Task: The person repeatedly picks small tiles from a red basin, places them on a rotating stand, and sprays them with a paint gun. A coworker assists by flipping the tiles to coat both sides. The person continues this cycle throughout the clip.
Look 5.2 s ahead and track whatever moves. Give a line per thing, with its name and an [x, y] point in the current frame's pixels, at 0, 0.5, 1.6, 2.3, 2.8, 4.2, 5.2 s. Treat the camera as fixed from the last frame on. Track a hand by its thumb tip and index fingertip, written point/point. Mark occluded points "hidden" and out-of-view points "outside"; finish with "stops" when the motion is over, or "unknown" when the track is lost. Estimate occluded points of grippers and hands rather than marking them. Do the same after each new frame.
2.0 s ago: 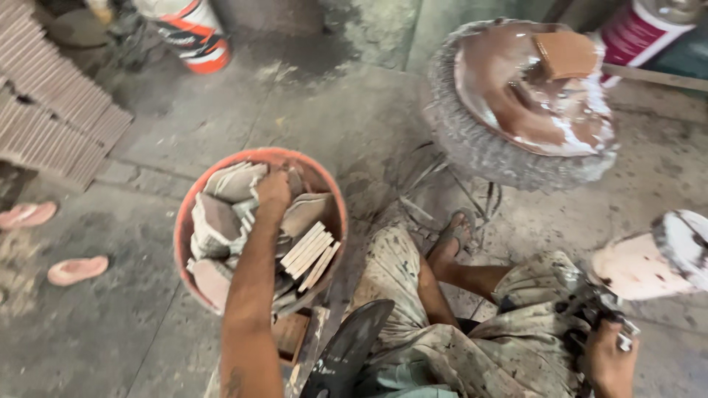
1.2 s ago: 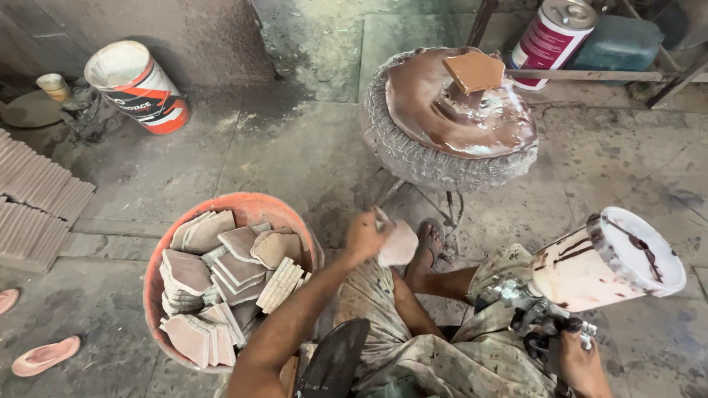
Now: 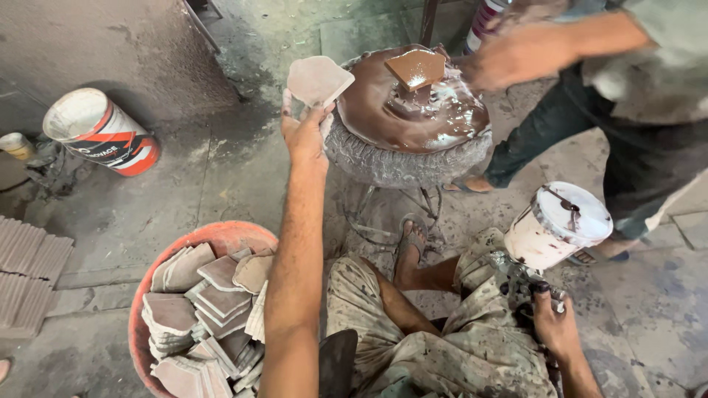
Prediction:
paint spray gun with white cup: [533, 254] [534, 251] [573, 232] [671, 160] [620, 136] [641, 201] [627, 106]
round paint-coated rotating stand: [407, 115] [407, 115] [407, 115] [389, 105] [375, 97] [387, 108] [387, 106]
small arch-shaped tile: [319, 81] [335, 86] [396, 62] stops
left hand: [321, 106]/[289, 91] [333, 111]/[308, 93] [387, 83]/[377, 66] [336, 137]/[323, 127] [354, 159]/[335, 143] [344, 167]/[345, 170] [381, 199]/[379, 185]
right hand: [540, 289]/[538, 300] [538, 286]/[540, 292] [569, 271]/[559, 287] [672, 197]/[626, 212] [630, 168]/[582, 178] [645, 243]/[619, 253] [643, 126]/[595, 148]

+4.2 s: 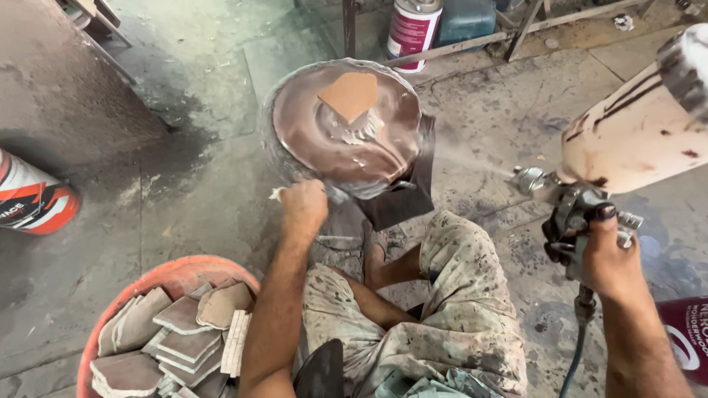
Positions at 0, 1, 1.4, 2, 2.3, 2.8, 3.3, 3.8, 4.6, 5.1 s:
paint spray gun with white cup: [592, 177] [576, 104] [577, 109] [503, 219] [501, 223] stops
small arch-shaped tile: [225, 304] [225, 304] [225, 304] [225, 304] [237, 291] [202, 220] [198, 52] [195, 103] [235, 103] [238, 93]
left hand: [318, 195]/[319, 197] [363, 219]/[357, 206] [329, 202]/[329, 192] [212, 297]/[208, 274] [225, 286]/[226, 274] [188, 223]/[184, 224] [200, 79]/[171, 70] [190, 118]/[150, 115] [225, 118]/[212, 110] [252, 113]/[214, 100]
right hand: [606, 211]/[585, 224] [595, 120]/[555, 142] [590, 149]/[578, 176] [514, 231]/[510, 233] [508, 242]/[508, 259] [510, 246]/[509, 267] [508, 248]/[506, 268] [508, 250]/[507, 263] [508, 250]/[508, 270] [509, 251]/[508, 272]

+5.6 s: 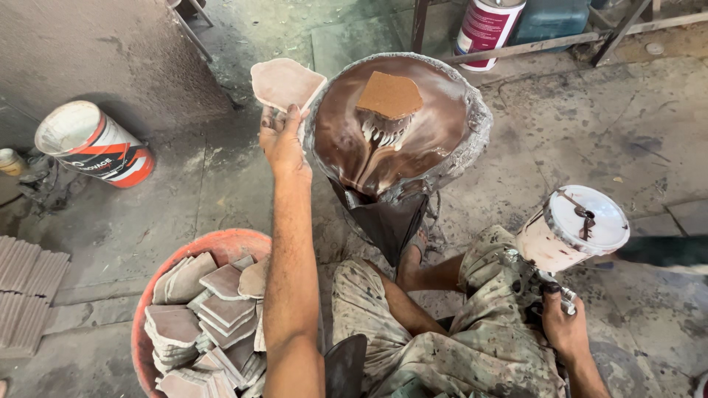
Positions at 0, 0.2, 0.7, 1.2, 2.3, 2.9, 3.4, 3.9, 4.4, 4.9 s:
paint spray gun with white cup: [547, 254] [547, 254] [546, 252] [546, 252] [548, 254] [637, 265] [641, 255] [647, 223] [623, 189] [593, 175]
round paint-coated rotating stand: [398, 126] [398, 126] [398, 126] [398, 126] [398, 126] [389, 132] [388, 128] [388, 121] [375, 122] [373, 123]
small arch-shaped tile: [288, 85] [288, 85] [289, 87] [295, 86] [394, 97] [362, 99] stops
left hand: [296, 108]/[274, 95] [297, 111]/[276, 99] [297, 116]/[277, 109] [298, 117]/[282, 109] [372, 113]/[357, 108] [317, 155]/[310, 150] [363, 186]/[354, 168] [354, 196]/[357, 188] [409, 221]/[408, 172] [355, 184]/[348, 173]
right hand: [549, 285]/[545, 306] [550, 285]/[546, 306] [550, 285]/[548, 301] [548, 284]/[546, 303] [553, 286]/[550, 298] [633, 309]/[629, 305] [655, 290]/[631, 295] [663, 256]/[627, 264] [635, 219]/[601, 230] [607, 204]/[573, 216]

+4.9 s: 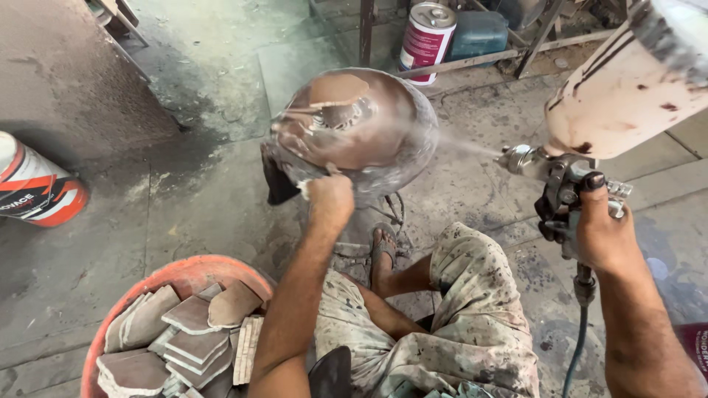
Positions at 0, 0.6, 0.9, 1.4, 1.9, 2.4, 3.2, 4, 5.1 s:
paint spray gun with white cup: [579, 153] [574, 171] [599, 154] [575, 114] [548, 91] [516, 212] [471, 229] [494, 232] [435, 239]
small arch-shaped tile: [233, 304] [233, 304] [233, 304] [233, 304] [233, 304] [233, 304] [243, 284] [251, 158] [262, 79]
left hand: [344, 190]/[335, 180] [383, 228]/[396, 189] [394, 224]/[411, 190] [399, 225]/[408, 188] [412, 220]/[416, 186] [275, 242]/[278, 234] [245, 271]/[238, 262] [250, 182]/[240, 178] [249, 115]/[238, 102]
right hand: [595, 175]/[564, 191] [598, 194]/[576, 205] [619, 184]/[586, 189] [593, 141]/[564, 155] [568, 116]/[556, 145] [520, 215]/[522, 227] [479, 252]/[482, 260] [504, 262]/[505, 279] [454, 274]/[455, 276]

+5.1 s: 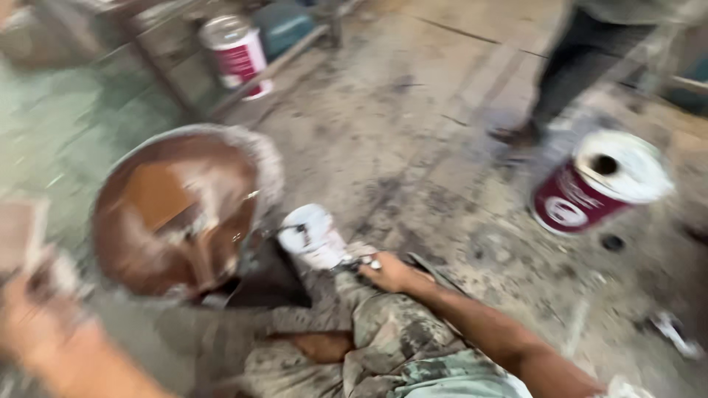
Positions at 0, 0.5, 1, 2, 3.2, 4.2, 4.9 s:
paint spray gun with white cup: [330, 250] [317, 249] [328, 244] [351, 224] [430, 158] [375, 129] [352, 126]
round paint-coated rotating stand: [183, 212] [183, 212] [183, 212] [183, 212] [207, 196] [193, 200] [196, 200]
small arch-shaped tile: [20, 232] hidden hidden [181, 176] [161, 179] stops
right hand: [361, 271]/[364, 269] [350, 272]/[352, 269] [358, 263]/[358, 263] [373, 240]/[380, 240] [445, 172]/[444, 187] [395, 147]/[389, 164] [368, 144]/[368, 154]

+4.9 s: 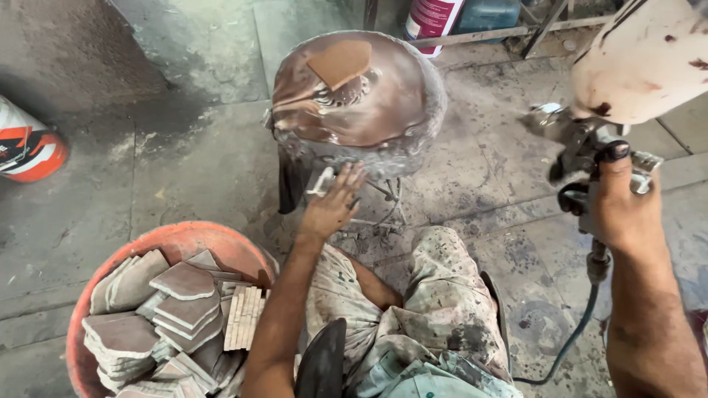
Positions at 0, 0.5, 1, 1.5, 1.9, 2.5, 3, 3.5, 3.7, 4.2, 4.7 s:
paint spray gun with white cup: [603, 122] [604, 113] [575, 62] [549, 43] [535, 183] [482, 235] [477, 233] [468, 237] [457, 245] [474, 241] [472, 244]
round paint-coated rotating stand: [357, 103] [356, 101] [356, 103] [358, 101] [372, 105] stops
small arch-shaped tile: [183, 281] [183, 281] [183, 281] [183, 281] [183, 281] [192, 272] [188, 162] [258, 32] [245, 38] [246, 58] [247, 75]
left hand: [360, 204]/[365, 171] [387, 207]/[396, 171] [394, 210]/[399, 173] [398, 207]/[405, 168] [328, 248]/[322, 235] [209, 267]/[176, 246] [178, 163]/[148, 146] [253, 59]/[230, 56] [245, 66]/[230, 60] unknown
right hand: [613, 149]/[585, 161] [628, 149]/[598, 161] [599, 88]/[574, 120] [567, 69]/[549, 104] [539, 171]/[536, 189] [490, 263]/[490, 278] [487, 264]/[484, 277] [477, 273]/[482, 285] [466, 288]/[475, 290] [496, 277]/[512, 251] [497, 276]/[510, 251]

